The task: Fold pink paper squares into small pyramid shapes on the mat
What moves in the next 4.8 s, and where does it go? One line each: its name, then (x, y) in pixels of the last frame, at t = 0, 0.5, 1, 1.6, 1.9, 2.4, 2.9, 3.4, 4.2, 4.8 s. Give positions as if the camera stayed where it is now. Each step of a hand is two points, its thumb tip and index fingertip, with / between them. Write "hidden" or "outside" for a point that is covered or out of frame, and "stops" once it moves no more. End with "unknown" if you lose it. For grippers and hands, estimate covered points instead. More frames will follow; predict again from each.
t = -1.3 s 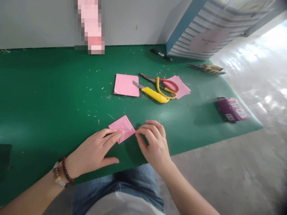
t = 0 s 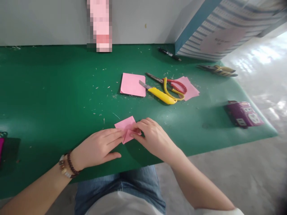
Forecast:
folded pink paper square: (126, 129) (126, 129) (127, 129) (126, 129) (126, 129) (129, 132) (129, 139) (129, 139) (128, 136) (128, 136)
left hand: (121, 154)/(126, 138) (121, 155)/(128, 137) (120, 157)/(126, 145) (120, 158)/(125, 143) (122, 158)/(126, 144) (127, 163)/(129, 144) (128, 164)/(127, 144) (128, 163)/(127, 145) (121, 152)/(127, 141) (124, 151)/(124, 135)
right hand: (131, 132)/(132, 132) (133, 131)/(132, 132) (133, 130)/(132, 132) (132, 131)/(133, 132) (133, 130)/(134, 132) (135, 135)/(133, 129) (134, 132)/(130, 134) (133, 135)/(128, 134) (136, 127)/(126, 126) (130, 130)/(128, 125)

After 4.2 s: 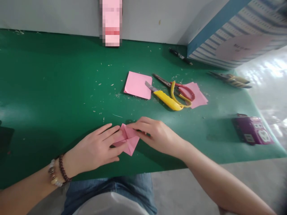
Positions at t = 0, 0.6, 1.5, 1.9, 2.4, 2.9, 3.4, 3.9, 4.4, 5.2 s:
left hand: (118, 155)/(126, 144) (121, 154)/(123, 138) (119, 155)/(120, 140) (120, 155)/(121, 140) (120, 154)/(121, 140) (120, 154)/(122, 140) (120, 154)/(123, 139) (122, 157)/(126, 133) stops
right hand: (137, 130)/(126, 128) (130, 133)/(129, 127) (132, 133)/(127, 129) (132, 134)/(126, 129) (131, 136)/(126, 131) (132, 135)/(127, 130) (140, 132)/(132, 129) (146, 126)/(140, 125) (125, 126)/(125, 128) (135, 130)/(134, 132)

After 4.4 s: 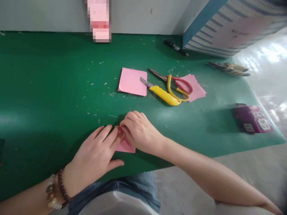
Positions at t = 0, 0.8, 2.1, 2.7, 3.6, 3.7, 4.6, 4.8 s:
left hand: (121, 159)/(121, 134) (120, 156)/(123, 134) (109, 135)/(114, 125) (115, 128)/(117, 127) (117, 123)/(118, 129) (117, 124)/(118, 129) (115, 123)/(116, 129) (120, 127)/(119, 130)
right hand: (122, 126)/(122, 128) (133, 129)/(131, 132) (134, 125)/(130, 121) (127, 126)/(123, 127) (125, 128)/(124, 131) (126, 128)/(124, 131) (124, 129)/(121, 131) (125, 126)/(122, 129)

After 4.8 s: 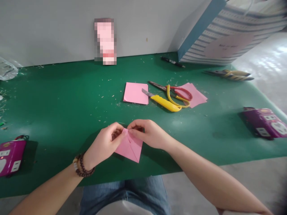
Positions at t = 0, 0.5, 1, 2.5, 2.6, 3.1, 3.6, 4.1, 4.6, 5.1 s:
folded pink paper square: (130, 145) (129, 141) (124, 133) (132, 131) (132, 131) (129, 134) (129, 134) (131, 133) (133, 135) (129, 133)
left hand: (126, 131)/(125, 134) (124, 140)/(120, 118) (122, 135)/(118, 118) (134, 138)/(122, 113) (132, 136)/(126, 116) (121, 126)/(125, 125) (119, 131)/(126, 123) (123, 126)/(124, 124) (124, 129)/(131, 126) (125, 126)/(126, 124)
right hand: (130, 130)/(127, 133) (138, 130)/(138, 129) (134, 138)/(132, 125) (137, 132)/(137, 118) (137, 130)/(137, 119) (133, 142)/(133, 125) (139, 135)/(132, 127) (141, 135)/(135, 128) (143, 138)/(128, 132) (137, 137)/(126, 132)

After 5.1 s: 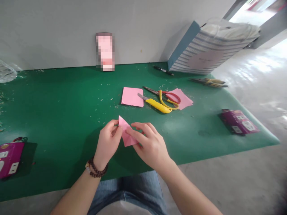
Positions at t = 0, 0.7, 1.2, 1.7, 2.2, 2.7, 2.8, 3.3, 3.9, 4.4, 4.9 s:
folded pink paper square: (127, 132) (130, 132) (134, 130) (132, 129) (130, 126) (132, 130) (132, 132) (133, 136) (134, 138) (133, 131) (134, 127)
left hand: (124, 125)/(125, 124) (125, 127)/(129, 123) (131, 132)/(134, 126) (126, 127)/(126, 129) (123, 125)/(126, 122) (124, 130)/(128, 127) (125, 130)/(128, 127) (125, 131)/(129, 132) (127, 133)/(130, 137) (128, 126)/(129, 116) (126, 124)/(132, 115)
right hand: (135, 135)/(125, 130) (135, 133)/(128, 131) (138, 127)/(134, 127) (135, 130)/(133, 120) (134, 126)/(137, 132) (138, 130)/(133, 126) (139, 130)/(134, 126) (135, 129)/(131, 127) (135, 132)/(132, 128) (138, 127)/(133, 124) (139, 122)/(142, 125)

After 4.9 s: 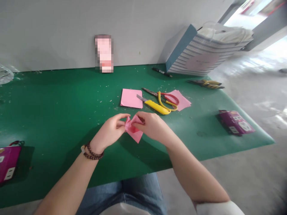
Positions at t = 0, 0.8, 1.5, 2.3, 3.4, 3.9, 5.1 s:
folded pink paper square: (134, 128) (134, 132) (133, 129) (132, 128) (134, 131) (133, 131) (127, 129)
left hand: (126, 126)/(132, 116) (129, 121)/(131, 120) (128, 127)/(129, 116) (124, 128)/(130, 116) (130, 126)/(129, 120) (127, 127)/(128, 123) (119, 125)/(121, 123)
right hand: (139, 124)/(142, 126) (136, 125)/(134, 127) (135, 125)/(132, 127) (133, 123)/(133, 126) (136, 123)/(139, 129) (136, 123)/(132, 123) (134, 124)/(125, 118)

